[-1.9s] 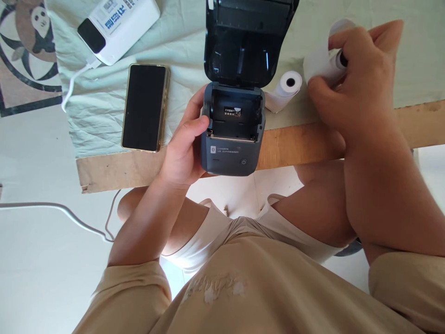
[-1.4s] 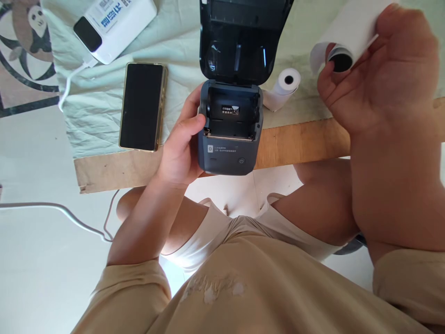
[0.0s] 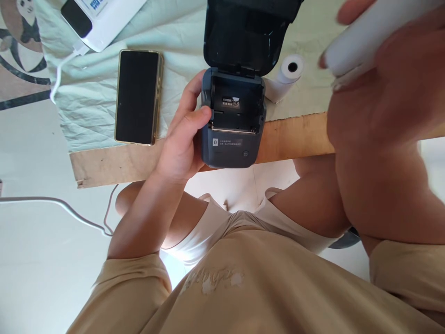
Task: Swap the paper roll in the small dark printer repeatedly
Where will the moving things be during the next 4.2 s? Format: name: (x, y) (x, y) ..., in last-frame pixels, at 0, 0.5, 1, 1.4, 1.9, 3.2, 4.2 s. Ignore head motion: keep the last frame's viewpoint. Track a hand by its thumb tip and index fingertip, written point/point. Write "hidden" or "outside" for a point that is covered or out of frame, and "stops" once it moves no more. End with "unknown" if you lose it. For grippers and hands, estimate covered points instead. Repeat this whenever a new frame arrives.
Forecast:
thin paper roll with wide black core: (334, 47) (256, 89) (234, 108) (233, 123) (238, 132) (234, 161) (232, 147)
left hand: (205, 97)/(215, 75) (205, 97)/(209, 75) (210, 98)/(211, 76) (218, 113)/(213, 75) (223, 131)/(212, 77) (209, 89)/(223, 90) (164, 72)/(218, 71)

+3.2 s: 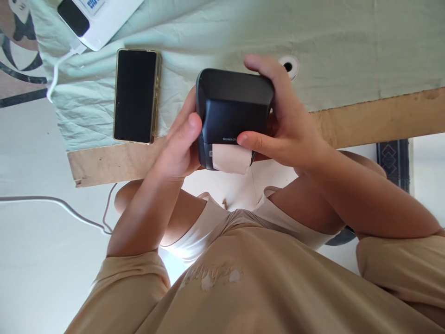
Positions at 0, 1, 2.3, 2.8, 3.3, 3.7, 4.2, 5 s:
small dark printer: (233, 116) (226, 106) (230, 103) (231, 107) (224, 110) (226, 106) stops
thin paper roll with wide black core: (231, 158) (223, 151) (228, 123) (229, 123) hidden (357, 18) (339, 50) (339, 50)
left hand: (206, 88)/(220, 89) (162, 71)/(215, 70) (166, 43)/(205, 53) (206, 98)/(221, 82) (202, 95)/(212, 88) (200, 92)/(216, 87) (199, 94)/(220, 86) (201, 90)/(221, 84)
right hand: (233, 142)/(234, 63) (243, 128)/(230, 78) (254, 79)/(273, 56) (251, 108)/(238, 100) (274, 105)/(302, 46) (321, 54)/(339, 36) (271, 95)/(278, 62) (292, 71)/(279, 63)

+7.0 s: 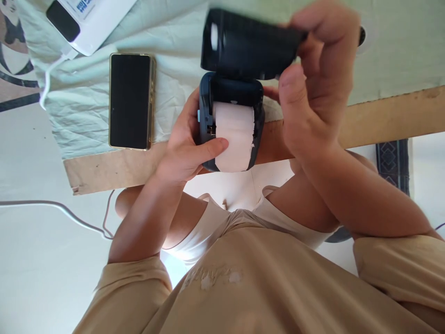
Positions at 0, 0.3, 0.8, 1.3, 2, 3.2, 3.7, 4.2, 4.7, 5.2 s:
small dark printer: (232, 113) (225, 113) (226, 119) (227, 117) (224, 116) (229, 116) (223, 114) (227, 112) stops
thin paper roll with wide black core: (362, 39) (362, 39) (362, 39) (362, 39) (362, 39) (362, 39) (362, 39) (342, 48) (389, 10) (245, 85)
thick paper roll with narrow core: (234, 128) (229, 147) (228, 159) (229, 157) (220, 155) hidden (289, 87) (285, 81) stops
left hand: (221, 136)/(216, 89) (226, 136)/(211, 98) (204, 119)/(220, 103) (188, 106)/(221, 95) (157, 84)/(206, 108) (185, 86)/(219, 105) (178, 83)/(214, 96) (193, 84)/(225, 97) (201, 89)/(220, 101) (194, 95)/(212, 94)

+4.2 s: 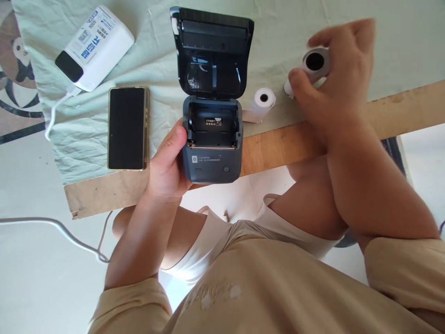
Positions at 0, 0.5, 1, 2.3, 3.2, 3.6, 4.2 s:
thin paper roll with wide black core: (309, 70) (332, 46) (223, 116) (221, 148) (215, 175) (213, 176) (213, 172)
left hand: (179, 114)/(211, 119) (187, 117)/(207, 123) (182, 120)/(200, 118) (215, 153)/(201, 126) (194, 141)/(203, 120) (196, 135)/(205, 122) (175, 119)/(197, 127)
right hand: (295, 79)/(304, 47) (317, 69)/outside (236, 119)/(216, 118) (249, 115)/(235, 96) (220, 163)/(213, 100) (222, 155)/(216, 101) (232, 153)/(224, 126)

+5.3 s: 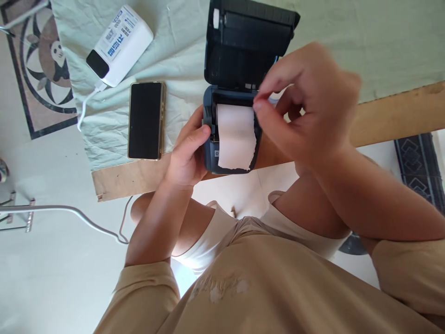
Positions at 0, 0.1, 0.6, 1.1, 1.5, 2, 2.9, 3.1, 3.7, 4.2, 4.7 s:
small dark printer: (233, 125) (235, 125) (227, 130) (226, 128) (229, 128) (228, 128) (228, 129) (228, 129) (228, 128) (227, 133) (227, 133)
thin paper roll with wide black core: (236, 130) (238, 131) hidden (344, 56) (327, 60) stops
thick paper roll with narrow core: (277, 98) (277, 98) (277, 98) (277, 98) (277, 98) (278, 93) (278, 97) (287, 94) (300, 82) (235, 117) (235, 108)
left hand: (208, 111)/(221, 113) (208, 111)/(222, 112) (204, 113)/(219, 112) (200, 116)/(215, 115) (202, 114)/(218, 113) (197, 119)/(217, 114) (201, 116)/(217, 115) (199, 117)/(214, 118) (201, 115)/(217, 116) (201, 126)/(211, 114) (203, 124)/(214, 112)
right hand: (258, 104)/(255, 108) (248, 118)/(241, 115) (259, 123)/(252, 89) (315, 80)/(328, 56) (327, 86)/(332, 34) (256, 104)/(254, 77) (275, 106)/(278, 68) (272, 104)/(275, 70) (272, 110)/(268, 65) (237, 113)/(210, 92) (239, 116)/(240, 119)

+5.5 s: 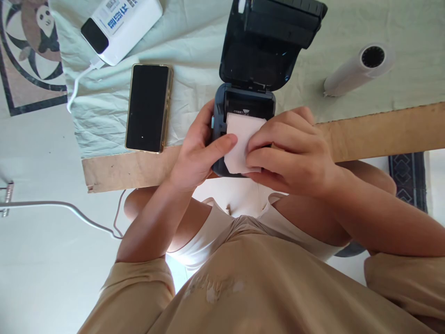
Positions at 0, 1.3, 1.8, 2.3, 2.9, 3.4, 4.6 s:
small dark printer: (243, 122) (251, 130) (244, 124) (244, 122) (250, 128) (240, 119) (234, 118)
thick paper roll with narrow core: (243, 137) (242, 165) (239, 158) (239, 155) (248, 138) hidden (292, 98)
left hand: (228, 129)/(232, 109) (226, 125)/(241, 102) (208, 96)/(237, 109) (194, 97)/(221, 117) (219, 114)/(246, 122) (198, 104)/(225, 117) (182, 98)/(225, 114)
right hand: (247, 159)/(253, 164) (252, 153)/(256, 94) (248, 148)/(253, 84) (260, 147)/(273, 83) (250, 133)/(254, 125) unknown

